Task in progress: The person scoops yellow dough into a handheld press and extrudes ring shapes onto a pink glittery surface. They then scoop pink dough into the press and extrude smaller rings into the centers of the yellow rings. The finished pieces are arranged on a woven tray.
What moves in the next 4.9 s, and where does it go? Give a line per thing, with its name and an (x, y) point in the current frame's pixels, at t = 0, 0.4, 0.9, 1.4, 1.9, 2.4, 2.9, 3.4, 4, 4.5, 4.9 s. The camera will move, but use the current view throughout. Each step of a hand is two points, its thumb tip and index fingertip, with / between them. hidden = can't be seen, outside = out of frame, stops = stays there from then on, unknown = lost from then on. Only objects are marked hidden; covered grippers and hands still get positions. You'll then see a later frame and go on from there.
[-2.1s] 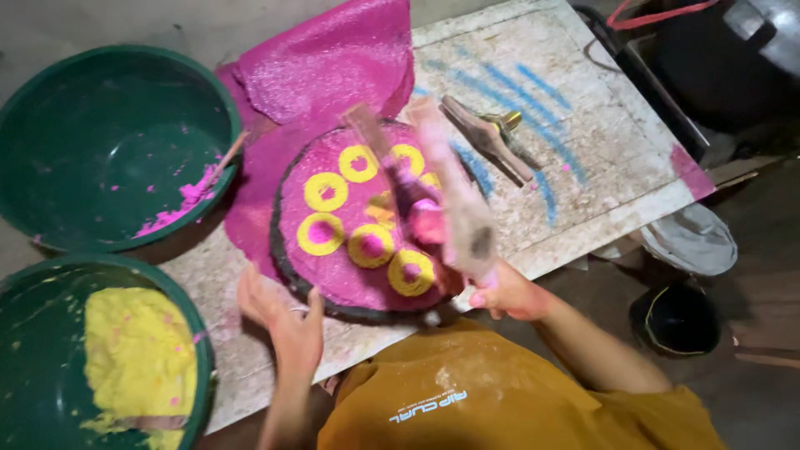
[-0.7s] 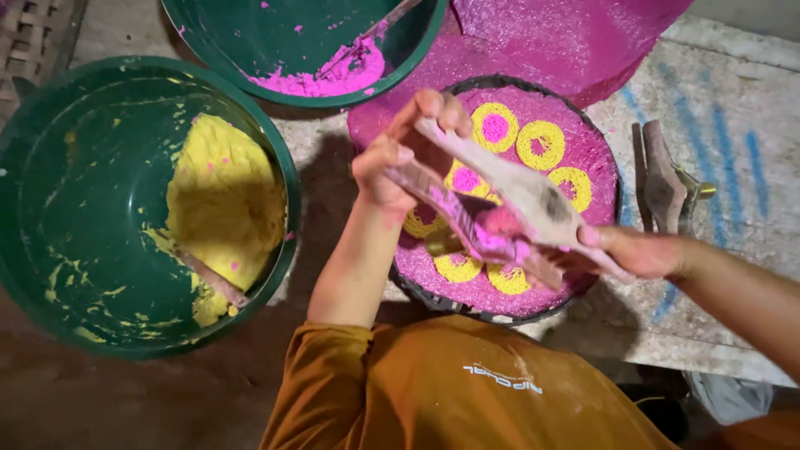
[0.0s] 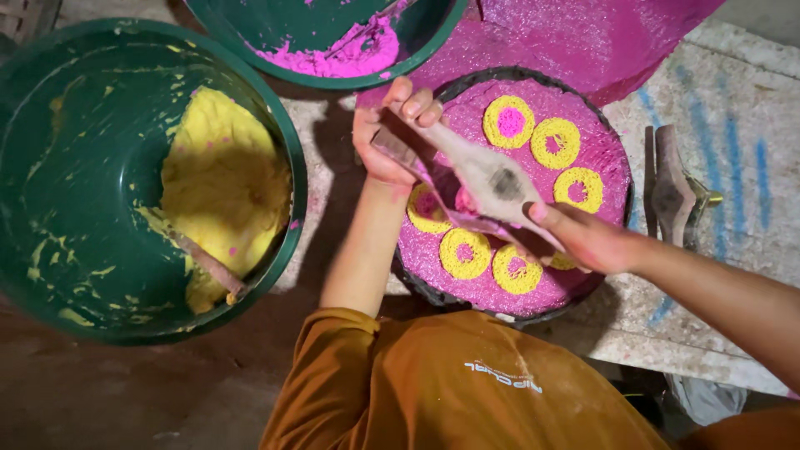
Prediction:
wooden press with pink dough: (490, 194) (519, 221) (516, 232) (584, 253) (599, 260) (584, 204) (557, 184) (633, 234) (616, 221) (612, 174) (609, 146)
left hand: (370, 105)/(392, 96) (394, 139)/(422, 119) (408, 141)/(434, 141) (487, 163)/(514, 151) (523, 153)/(543, 162) (500, 96)/(521, 104) (475, 78)/(497, 93) (561, 116)/(579, 132) (557, 98)/(577, 122) (551, 57)/(566, 81) (547, 20)/(573, 42)
right hand: (533, 206)/(507, 238) (574, 241)/(530, 247) (556, 247)/(533, 277) (637, 277)/(583, 294) (632, 284)/(607, 320) (628, 228)/(592, 256) (591, 211)/(574, 225) (668, 258)/(640, 290) (651, 247)/(621, 269) (645, 206)/(625, 207) (647, 173)/(613, 175)

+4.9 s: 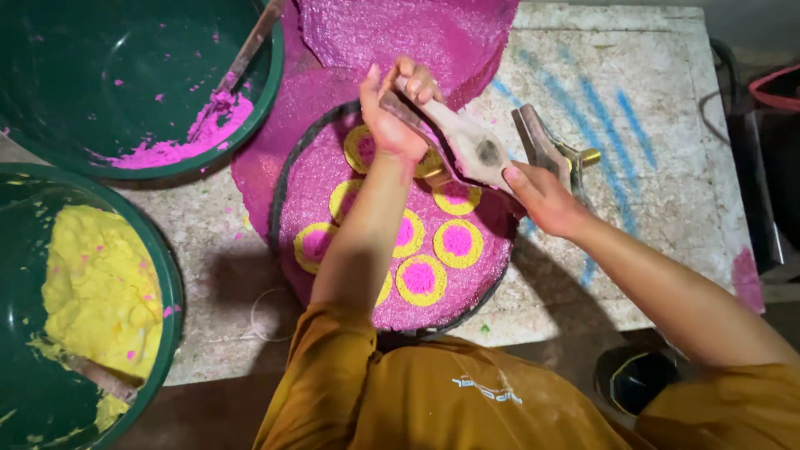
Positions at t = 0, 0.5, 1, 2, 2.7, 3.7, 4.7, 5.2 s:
wooden press with pink dough: (472, 153) (440, 131) (466, 87) (472, 92) stops
round pink mat with dough rings: (398, 222) (398, 222) (398, 222) (398, 222) (402, 252) (598, 236) (789, 76) (763, 97)
left hand: (374, 68)/(403, 78) (345, 54)/(367, 71) (308, 58)/(356, 45) (335, 288)/(317, 269) (319, 210)/(305, 199) (471, 131)/(469, 128) (651, 132)/(650, 124) (622, 160)/(619, 159)
right hand: (510, 165)/(494, 174) (478, 143)/(477, 153) (515, 121)/(485, 138) (501, 169)/(498, 159) (494, 230)/(501, 230) (671, 174)/(676, 171) (710, 150)/(709, 150) (700, 173)/(702, 171)

